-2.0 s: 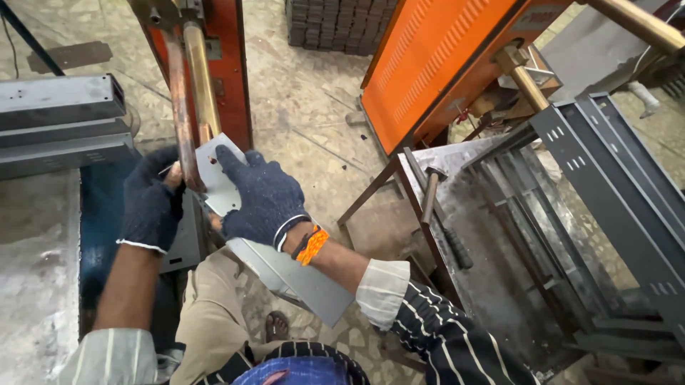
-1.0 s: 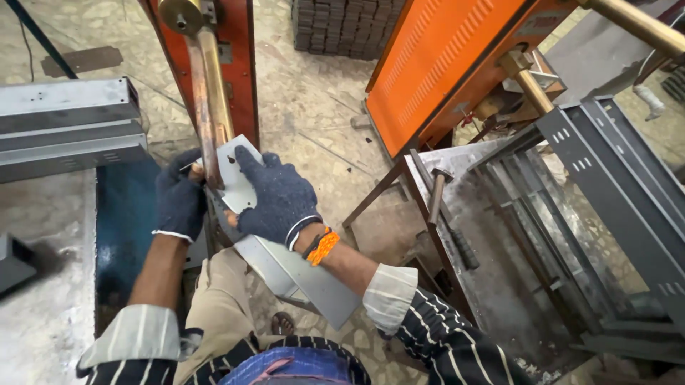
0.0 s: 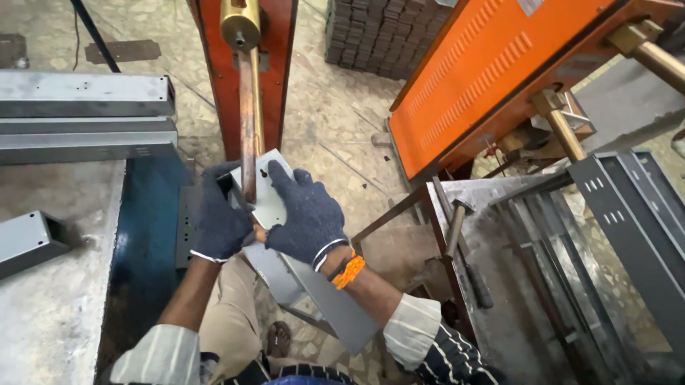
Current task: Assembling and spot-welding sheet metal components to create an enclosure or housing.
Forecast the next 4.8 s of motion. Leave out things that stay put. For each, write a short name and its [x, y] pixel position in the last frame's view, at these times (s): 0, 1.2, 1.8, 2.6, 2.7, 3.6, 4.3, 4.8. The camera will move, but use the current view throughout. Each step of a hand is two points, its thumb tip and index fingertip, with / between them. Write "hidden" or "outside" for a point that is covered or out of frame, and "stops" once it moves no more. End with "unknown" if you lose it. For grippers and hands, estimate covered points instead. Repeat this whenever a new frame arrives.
left hand: [261, 208]/[237, 168] [254, 200]/[237, 176] [259, 201]/[242, 176] [258, 204]/[246, 173] [262, 201]/[247, 172] [264, 202]/[247, 177] [253, 184]/[241, 167] [266, 190]/[243, 166]
right hand: [256, 229]/[272, 164] [262, 235]/[277, 169] [263, 234]/[282, 168] [264, 236]/[287, 171] [262, 234]/[284, 170] [266, 238]/[286, 175] [259, 226]/[276, 162] [266, 229]/[279, 165]

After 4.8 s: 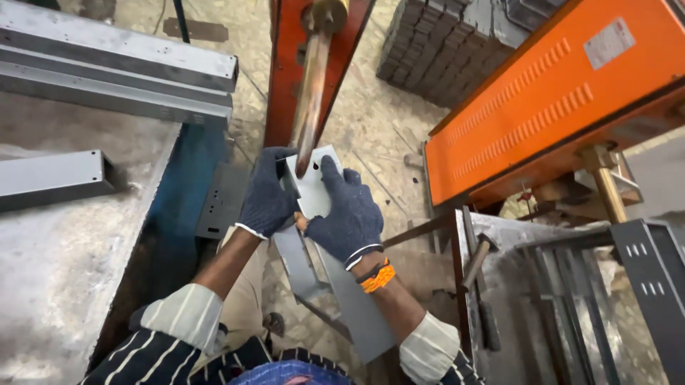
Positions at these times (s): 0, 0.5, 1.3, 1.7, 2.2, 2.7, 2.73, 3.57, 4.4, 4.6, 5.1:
gray sheet metal enclosure frame: [334, 269] [349, 259] [352, 257] [334, 259] [330, 257] [353, 245] [355, 245] [345, 264] [298, 279] [319, 286] [328, 306]
left hand: [306, 183]/[291, 155] [309, 204]/[286, 172] [317, 207]/[287, 173] [302, 197]/[278, 146] [303, 193]/[285, 153] [312, 214]/[284, 173] [312, 214]/[284, 174] [309, 215]/[281, 171] [297, 230]/[295, 183] [301, 245]/[288, 192] [269, 234]/[277, 209]
right hand: [299, 219]/[326, 161] [313, 234]/[321, 170] [313, 229]/[320, 171] [294, 217]/[312, 155] [294, 217]/[314, 155] [316, 222]/[316, 166] [317, 221]/[316, 166] [311, 232]/[319, 175] [294, 250]/[326, 192] [296, 261]/[329, 197] [293, 283]/[314, 219]

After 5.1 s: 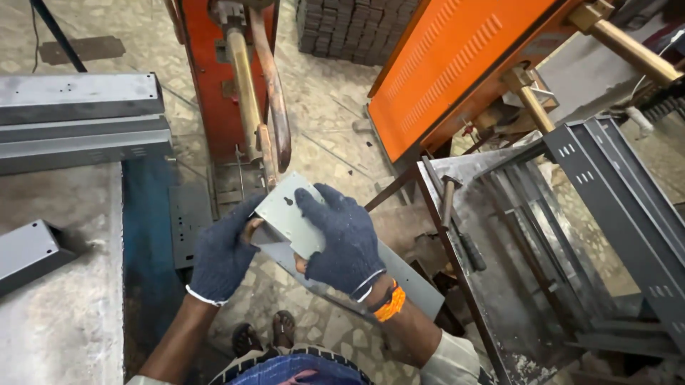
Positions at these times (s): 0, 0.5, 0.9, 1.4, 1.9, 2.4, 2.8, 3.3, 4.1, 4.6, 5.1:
gray sheet metal enclosure frame: [337, 267] [330, 288] [325, 279] [329, 253] [346, 242] [339, 242] [336, 249] [332, 248] [327, 244] [326, 254] [321, 259]
hammer: [447, 199] [447, 199] [447, 199] [447, 199] [432, 188] [471, 201] [466, 198] [459, 205] [446, 212] [446, 188] [444, 194]
small flat metal strip: hidden [240, 232] [269, 218] [319, 200] [331, 191] [333, 188] [332, 192] [330, 193] [324, 193] [312, 208] [316, 212]
left hand: [260, 225]/[259, 200] [221, 231]/[229, 240] [246, 213]/[252, 229] [306, 194]/[300, 202] [322, 188]/[315, 199] [324, 183]/[314, 191] [324, 184]/[315, 193] [321, 186]/[312, 193] [313, 187]/[307, 196] [301, 203]/[296, 215] [305, 206]/[298, 215]
right hand: [301, 258]/[301, 195] [310, 275]/[317, 206] [362, 268]/[389, 190] [428, 193]/[433, 180] [421, 198]/[432, 198] [472, 209]/[461, 206] [463, 207]/[455, 204] [460, 215]/[456, 203] [448, 223]/[451, 212] [433, 197]/[445, 187] [450, 179]/[457, 168]

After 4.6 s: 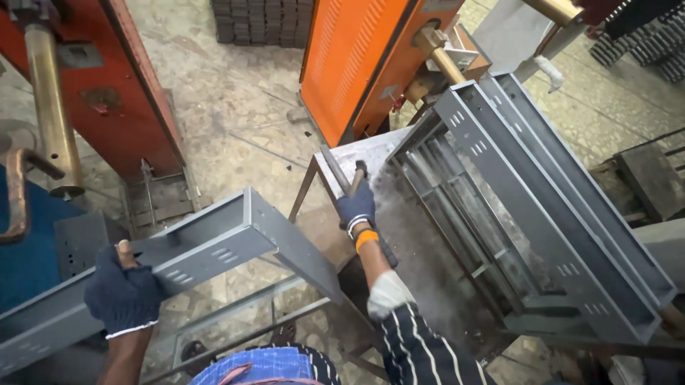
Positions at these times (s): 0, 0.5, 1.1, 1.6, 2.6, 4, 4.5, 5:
gray sheet metal enclosure frame: [177, 299] [174, 306] [147, 319] [126, 311] [118, 334] outside outside outside
hammer: [358, 184] [356, 192] [354, 201] stops
small flat metal strip: [150, 246] [163, 248] [186, 248] [141, 259] outside outside outside outside
left hand: [123, 244]/[129, 258] [139, 245]/[137, 256] [177, 253]/[167, 252] [123, 281]/[117, 262] outside outside outside outside
right hand: [343, 197]/[358, 182] [332, 181]/[339, 166] [190, 290]/[192, 281] [211, 284]/[222, 266] [189, 309]/[208, 280] [30, 352]/[42, 307] outside/[28, 254] outside/[39, 214]

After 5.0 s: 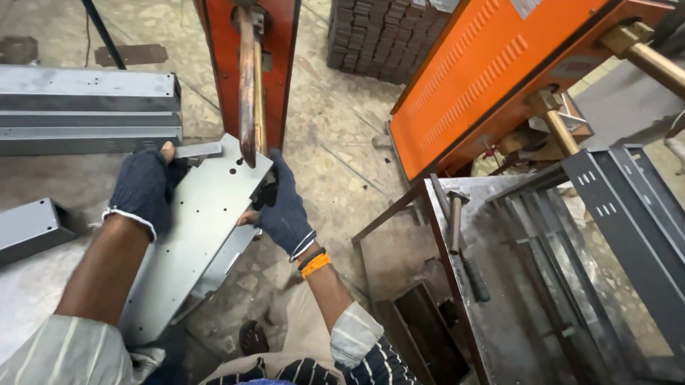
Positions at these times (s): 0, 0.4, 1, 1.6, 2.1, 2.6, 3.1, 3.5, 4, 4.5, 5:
gray sheet metal enclosure frame: [193, 241] [206, 228] [209, 232] [218, 233] [225, 233] [222, 228] [227, 227] [218, 238] [211, 242] stops
small flat metal strip: [198, 151] [207, 140] [208, 147] [272, 185] [289, 156] [277, 150] [288, 149] [290, 158] [283, 165] [281, 167] hidden
left hand: [171, 143]/[184, 160] [180, 135]/[189, 155] [182, 145]/[194, 159] [222, 172]/[205, 162] [235, 176]/[205, 150] [235, 174]/[214, 153] [245, 164]/[229, 139] [243, 171]/[236, 146] [237, 179]/[230, 152] [235, 184]/[223, 158] [235, 185]/[228, 164]
right hand: [234, 224]/[276, 153] [246, 203]/[272, 145] [251, 202]/[279, 145] [291, 192]/[285, 187] [305, 168]/[301, 158] [283, 153]/[276, 144] [285, 153]/[276, 142] [285, 158]/[279, 149] [279, 164]/[273, 154] [275, 186]/[272, 156] [247, 196]/[276, 162]

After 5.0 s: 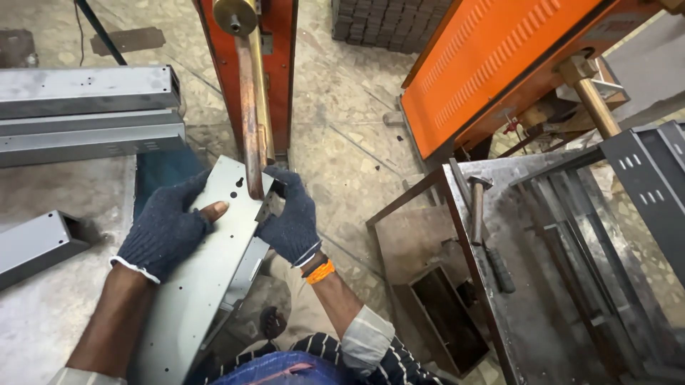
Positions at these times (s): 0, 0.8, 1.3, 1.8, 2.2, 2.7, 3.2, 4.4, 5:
gray sheet metal enclosure frame: [203, 273] [204, 267] [205, 268] [211, 269] [216, 267] [226, 276] [261, 291] [356, 267] [389, 257]
small flat metal strip: hidden hidden hidden hidden hidden hidden hidden [441, 186] [398, 181]
left hand: [223, 203]/[215, 178] [223, 201]/[216, 174] [224, 195]/[216, 170] [227, 198]/[211, 171] [228, 200]/[205, 175] [233, 211]/[218, 189] [257, 221]/[247, 215] [367, 202]/[351, 183] [408, 194]/[397, 194]
right hand: [239, 215]/[269, 173] [240, 209]/[267, 167] [243, 205]/[267, 164] [244, 204]/[264, 162] [243, 210]/[266, 167] [259, 223]/[280, 183] [328, 219]/[320, 205] [447, 203]/[448, 196] [475, 192]/[482, 184]

